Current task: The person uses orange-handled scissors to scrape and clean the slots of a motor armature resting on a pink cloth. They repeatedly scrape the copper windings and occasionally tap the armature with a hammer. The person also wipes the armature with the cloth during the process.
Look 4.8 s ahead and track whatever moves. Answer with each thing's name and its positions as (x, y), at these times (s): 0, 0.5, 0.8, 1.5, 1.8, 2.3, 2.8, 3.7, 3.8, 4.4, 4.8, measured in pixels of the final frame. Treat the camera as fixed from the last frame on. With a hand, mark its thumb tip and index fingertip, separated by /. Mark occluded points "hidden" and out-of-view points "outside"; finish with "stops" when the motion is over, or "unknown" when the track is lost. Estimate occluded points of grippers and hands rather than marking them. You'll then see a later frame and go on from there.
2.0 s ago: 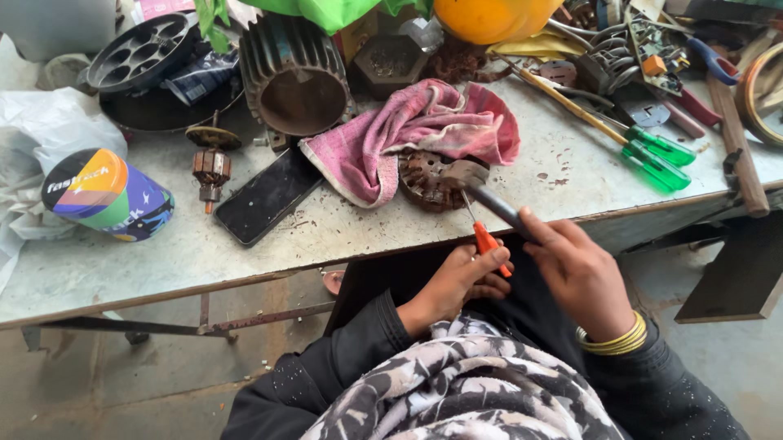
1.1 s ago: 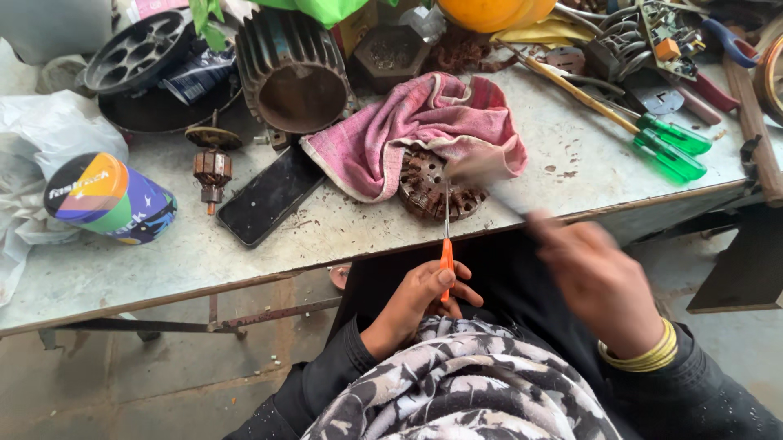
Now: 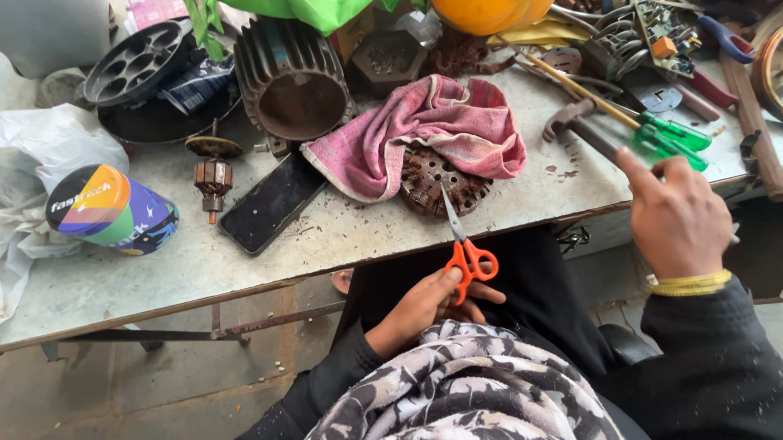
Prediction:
orange-handled scissors: (465, 251) (509, 250) (503, 260) (498, 255) (503, 253) (497, 244) (498, 235) (503, 232) stops
pink cloth: (416, 130) (416, 130) (416, 130) (421, 135) (431, 141) (439, 142) stops
left hand: (453, 267)/(487, 270) (511, 295)/(516, 295) (492, 325)/(477, 306) (405, 140)/(391, 138) (422, 152)/(408, 145) (471, 115)/(464, 109) (471, 125)/(463, 127) (466, 126)/(457, 126) stops
right hand: (635, 176)/(622, 156) (505, 312)/(491, 240) (502, 314)/(496, 237) (500, 291)/(486, 240) (510, 297)/(496, 243) (504, 285)/(490, 235) (499, 267)/(486, 221) (508, 271)/(485, 218) (504, 268)/(483, 217) (495, 254)/(483, 212) (505, 263)/(514, 222)

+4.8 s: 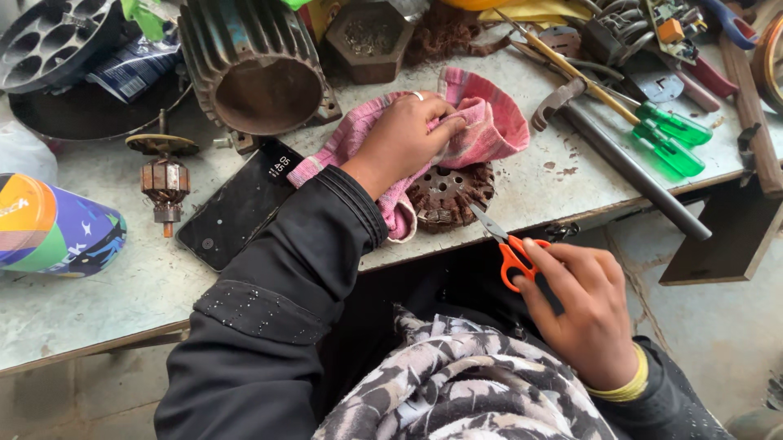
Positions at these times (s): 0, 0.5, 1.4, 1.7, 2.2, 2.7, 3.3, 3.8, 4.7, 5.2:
orange-handled scissors: (510, 248) (516, 260) (509, 250) (510, 248) (510, 235) (490, 243) (515, 256) (511, 260) (508, 263) (502, 250)
right hand: (512, 284)/(524, 239) (516, 289)/(522, 247) (509, 273)/(497, 264) (510, 269)/(504, 264) (510, 252)/(503, 250) (482, 276)/(498, 247) (509, 288)/(511, 226) (518, 286)/(505, 234) (512, 285)/(503, 237) (507, 274)/(498, 226)

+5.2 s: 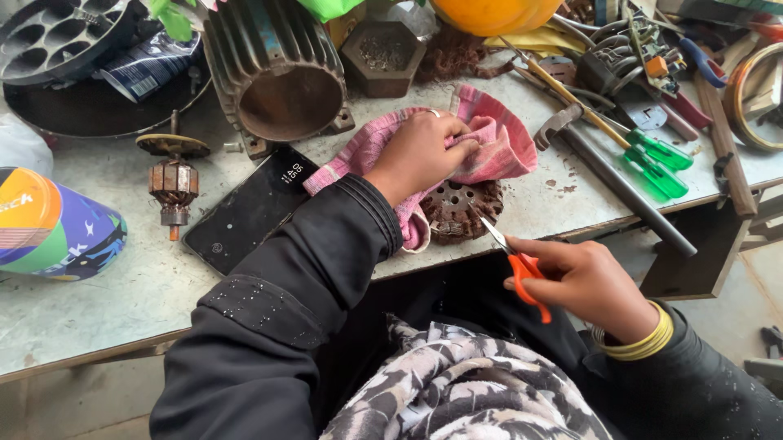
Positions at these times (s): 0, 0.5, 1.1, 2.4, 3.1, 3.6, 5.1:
orange-handled scissors: (515, 260) (510, 267) (515, 266) (504, 261) (480, 270) (480, 270) (466, 273)
claw hammer: (613, 175) (613, 175) (613, 175) (613, 175) (615, 176) (634, 185) (540, 227)
left hand: (475, 144)/(468, 138) (477, 142)/(469, 135) (475, 140)/(465, 136) (482, 150)/(473, 141) (458, 318)/(454, 323) (511, 293)/(502, 277) (466, 274)/(477, 291)
right hand: (519, 284)/(510, 238) (538, 283)/(517, 270) (506, 272)/(510, 243) (506, 268)/(502, 247) (627, 206)/(654, 164) (643, 233)/(659, 191) (583, 274)/(572, 227)

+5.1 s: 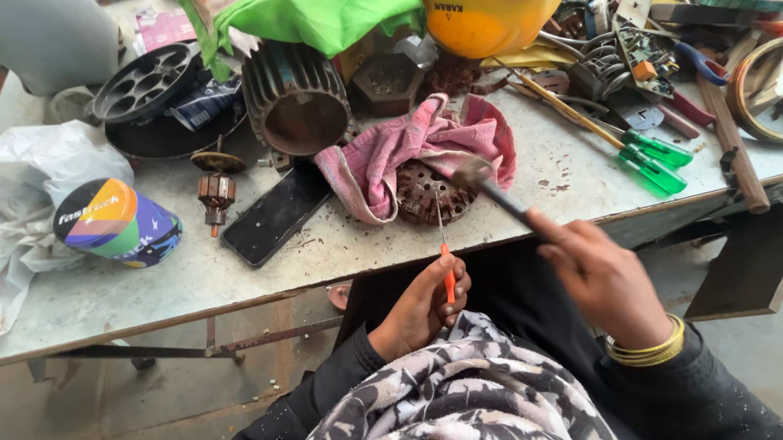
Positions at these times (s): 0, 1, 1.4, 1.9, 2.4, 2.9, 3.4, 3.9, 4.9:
orange-handled scissors: (445, 254) (470, 262) (472, 257) (470, 260) (497, 276) (478, 250) (477, 239) (484, 234) (470, 249)
claw hammer: (520, 218) (611, 192) stops
pink cloth: (416, 147) (416, 147) (434, 152) stops
left hand: (446, 255)/(459, 273) (443, 256)/(435, 239) (413, 154)/(396, 149) (461, 147)/(451, 143) (462, 147)/(445, 145) (458, 148)/(444, 146) (455, 145)/(452, 124) (457, 146)/(454, 135) (455, 145)/(452, 134)
right hand: (549, 252)/(535, 210) (492, 272)/(470, 254) (466, 274)/(462, 279) (462, 273)/(461, 281) (505, 289)/(486, 298) (474, 257)/(472, 277) (479, 234)/(473, 268) (492, 229)/(484, 260) (468, 253)/(463, 271)

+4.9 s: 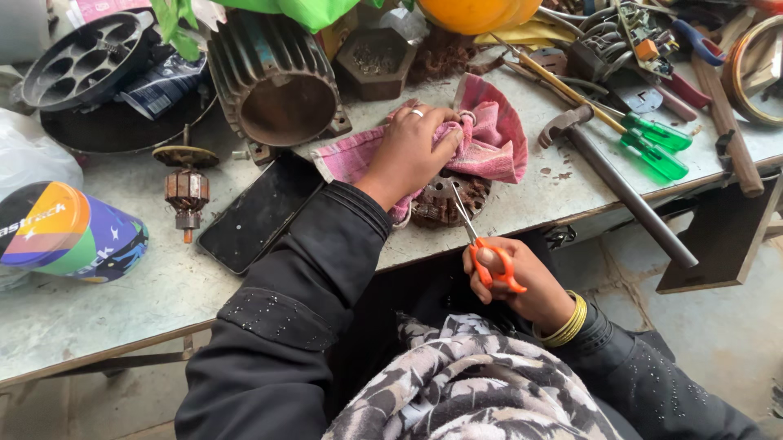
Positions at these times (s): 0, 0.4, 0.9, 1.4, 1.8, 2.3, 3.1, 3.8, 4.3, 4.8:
orange-handled scissors: (480, 248) (481, 250) (476, 255) (481, 253) (471, 257) (489, 270) (484, 247) (476, 255) (523, 236) (493, 167)
left hand: (460, 134)/(454, 121) (460, 133)/(455, 120) (463, 135)/(458, 122) (462, 140)/(459, 127) (459, 135)/(454, 122) (460, 135)/(454, 123) (459, 138)/(451, 124) (453, 136)/(448, 123) (475, 137)/(467, 108) (498, 170)/(506, 154)
right hand: (477, 252)/(470, 271) (479, 259)/(471, 272) (482, 259)/(462, 274) (477, 262)/(469, 278) (465, 277)/(483, 272) (482, 290)/(477, 289) (476, 253)/(478, 274) (463, 272)/(473, 269) (496, 257)/(527, 217) (509, 207)/(532, 153)

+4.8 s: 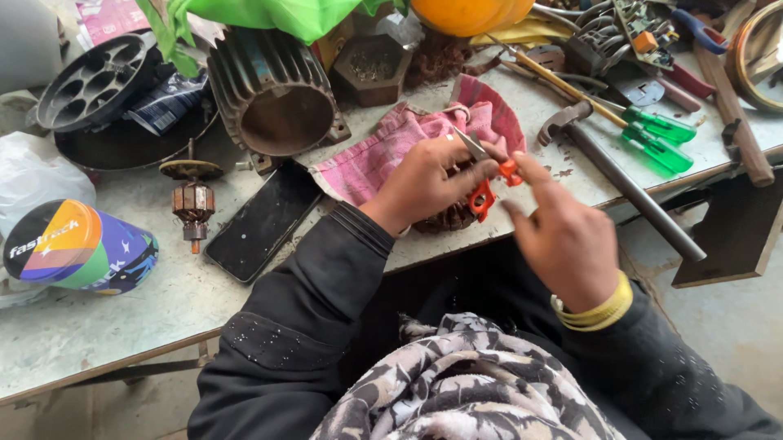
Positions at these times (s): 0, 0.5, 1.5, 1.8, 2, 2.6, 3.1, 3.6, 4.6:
orange-handled scissors: (487, 169) (496, 218) (500, 267) (491, 259) (490, 257) (474, 258) (489, 242) (482, 247) (560, 213)
left hand: (492, 171)/(500, 155) (485, 220)/(504, 206) (459, 135)/(448, 108) (459, 138)/(450, 113) (457, 139)/(447, 121) (456, 140)/(445, 127) (452, 140)/(443, 127) (454, 142)/(444, 128) (455, 145)/(454, 123)
right hand: (505, 207)/(525, 154) (532, 234)/(494, 213) (497, 292)/(495, 283) (487, 281)/(489, 279) (482, 273)/(482, 276) (462, 281)/(469, 269) (505, 241)/(478, 264) (480, 259)/(472, 267) (538, 236)/(569, 204)

